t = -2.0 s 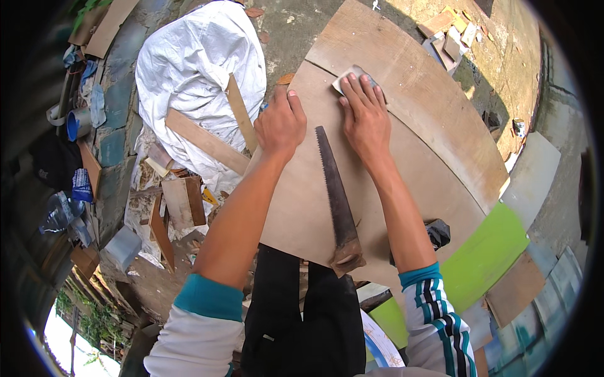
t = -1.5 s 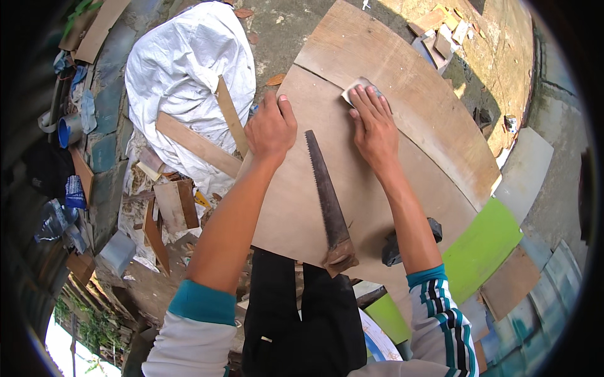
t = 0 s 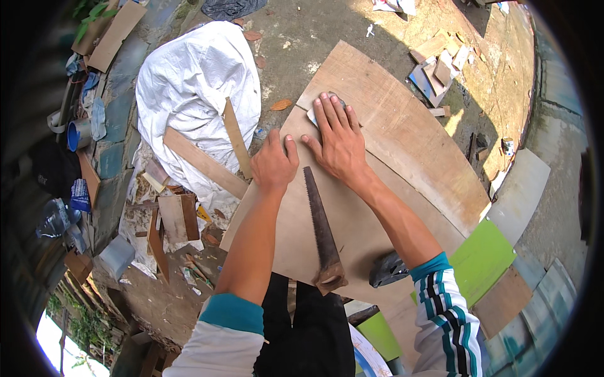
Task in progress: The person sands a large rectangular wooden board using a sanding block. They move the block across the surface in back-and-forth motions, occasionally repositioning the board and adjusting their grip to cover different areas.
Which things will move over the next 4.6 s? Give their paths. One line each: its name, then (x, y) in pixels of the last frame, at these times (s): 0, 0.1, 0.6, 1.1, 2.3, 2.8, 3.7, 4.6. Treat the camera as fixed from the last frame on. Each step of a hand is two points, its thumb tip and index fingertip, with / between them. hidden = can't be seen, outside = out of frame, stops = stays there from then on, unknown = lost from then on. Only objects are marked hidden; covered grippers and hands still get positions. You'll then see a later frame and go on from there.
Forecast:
folded sandpaper sanding block: (327, 110) (334, 77) (350, 45) (346, 38) (374, 113) (401, 115) (393, 129) (401, 66)
left hand: (289, 136)/(277, 134) (290, 137)/(278, 135) (295, 137)/(281, 134) (293, 136)/(280, 129) (286, 141)/(274, 137) (288, 136)/(275, 132) (287, 138)/(273, 133) (290, 133)/(276, 119)
right hand: (307, 133)/(319, 102) (314, 88)/(330, 60) (324, 58)/(345, 32) (321, 50)/(342, 26) (364, 108)/(383, 87) (384, 117)/(400, 102) (373, 136)/(386, 123) (390, 66)/(390, 63)

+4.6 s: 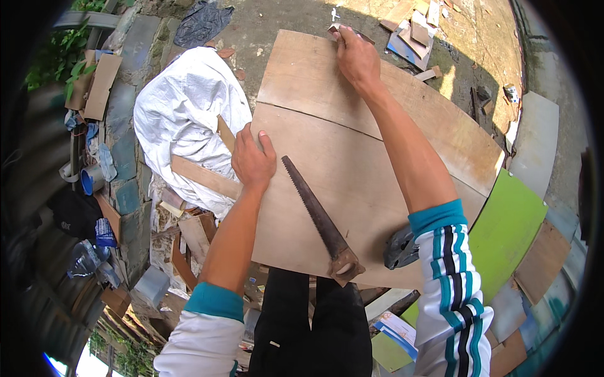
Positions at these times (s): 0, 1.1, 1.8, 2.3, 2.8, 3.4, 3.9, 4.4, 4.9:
folded sandpaper sanding block: (350, 33) (420, 132) (415, 129) (451, 147) (463, 216) (457, 213) (458, 215) (463, 217) (459, 214)
left hand: (262, 132)/(247, 122) (368, 120)/(386, 96) (290, 46)/(275, 21) (405, 184)/(409, 154) (471, 220)/(467, 184) (478, 199)/(475, 169) (455, 193)/(447, 165) (473, 226)/(470, 205) (417, 207)/(411, 177)
right hand: (337, 37)/(339, 35) (412, 142)/(417, 129) (407, 141)/(414, 128) (449, 157)/(437, 152) (454, 219)/(458, 214) (447, 212)/(454, 208) (450, 214)/(456, 209) (449, 212)/(459, 208) (452, 215)/(450, 212)

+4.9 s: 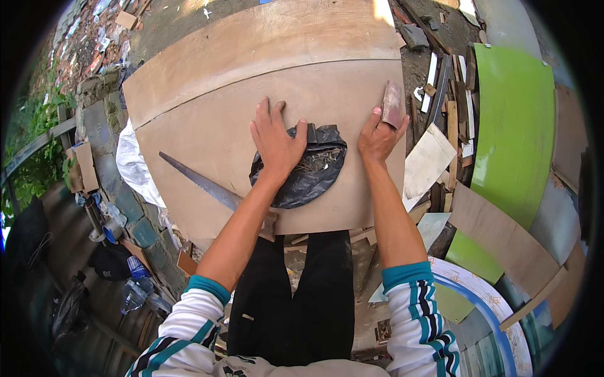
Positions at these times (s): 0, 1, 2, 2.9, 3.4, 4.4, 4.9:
folded sandpaper sanding block: (392, 105) (416, 176) (375, 98) (328, 69) (347, 66) (408, 68) (339, 62)
left hand: (304, 123)/(275, 99) (446, 134)/(433, 113) (278, 70)/(269, 39) (275, 83)/(251, 55) unknown
right hand: (375, 109)/(382, 108) (408, 186)/(399, 184) (370, 112)/(380, 101) (330, 82)/(334, 65) (339, 79)/(354, 66) (388, 73)/(404, 67) (320, 70)/(337, 59)

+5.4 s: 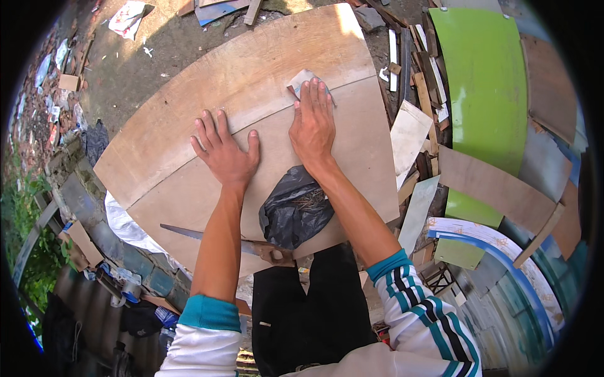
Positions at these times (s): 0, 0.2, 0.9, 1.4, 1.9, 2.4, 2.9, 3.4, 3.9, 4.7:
folded sandpaper sanding block: (308, 87) (359, 49) (351, 16) (355, 26) (360, 69) (350, 61) (351, 38) (351, 9) (353, 6) (368, 152)
right hand: (300, 102)/(309, 84) (345, 64)/(358, 50) (330, 34)/(343, 22) (335, 51)/(353, 28) (339, 88)/(359, 58) (332, 87)/(349, 51) (329, 59)/(351, 28) (330, 23)/outside (345, 23)/(354, 3) (358, 165)/(361, 145)

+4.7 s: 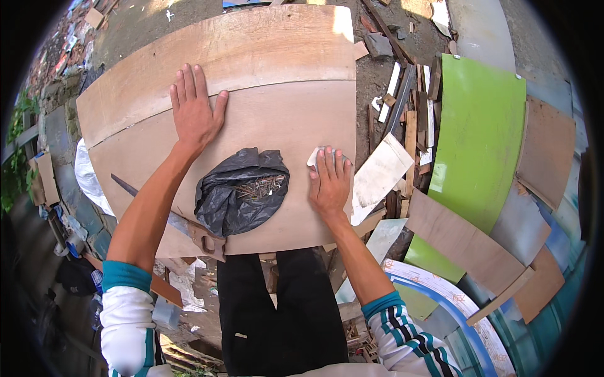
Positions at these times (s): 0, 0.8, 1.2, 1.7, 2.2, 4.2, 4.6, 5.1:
folded sandpaper sanding block: (327, 160) (314, 156) (318, 156) (326, 168) (328, 157) (301, 65) (253, 85) (334, 34)
left hand: (226, 90)/(195, 65) (383, 70)/(370, 40) (255, 50)/(211, 40) (370, 144)/(365, 102) (281, 136)/(265, 97) (200, 122)/(174, 102) stops
right hand: (313, 171)/(321, 151) (297, 171)/(308, 148) (303, 170)/(314, 147) (312, 169)/(324, 146) (316, 169)/(329, 146) (278, 88)/(276, 69) (256, 88)/(252, 71) (289, 46)/(293, 32)

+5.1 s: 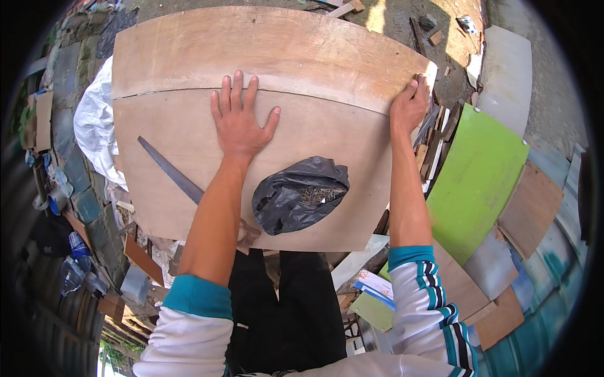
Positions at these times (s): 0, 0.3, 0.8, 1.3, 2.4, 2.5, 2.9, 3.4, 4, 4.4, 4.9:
folded sandpaper sanding block: (421, 86) (336, 71) (363, 34) (390, 38) (329, 100) (415, 115) (390, 231) (355, 254) (350, 259) (361, 266) (370, 215)
right hand: (382, 78)/(386, 65) (326, 91)/(324, 74) (337, 50)/(338, 36) (356, 44)/(360, 30) (333, 116)/(335, 99) (402, 128)/(406, 118) (389, 234)/(390, 228) (361, 257)/(353, 249) (360, 261)/(353, 252) (372, 270)/(366, 261) (366, 220)/(371, 209)

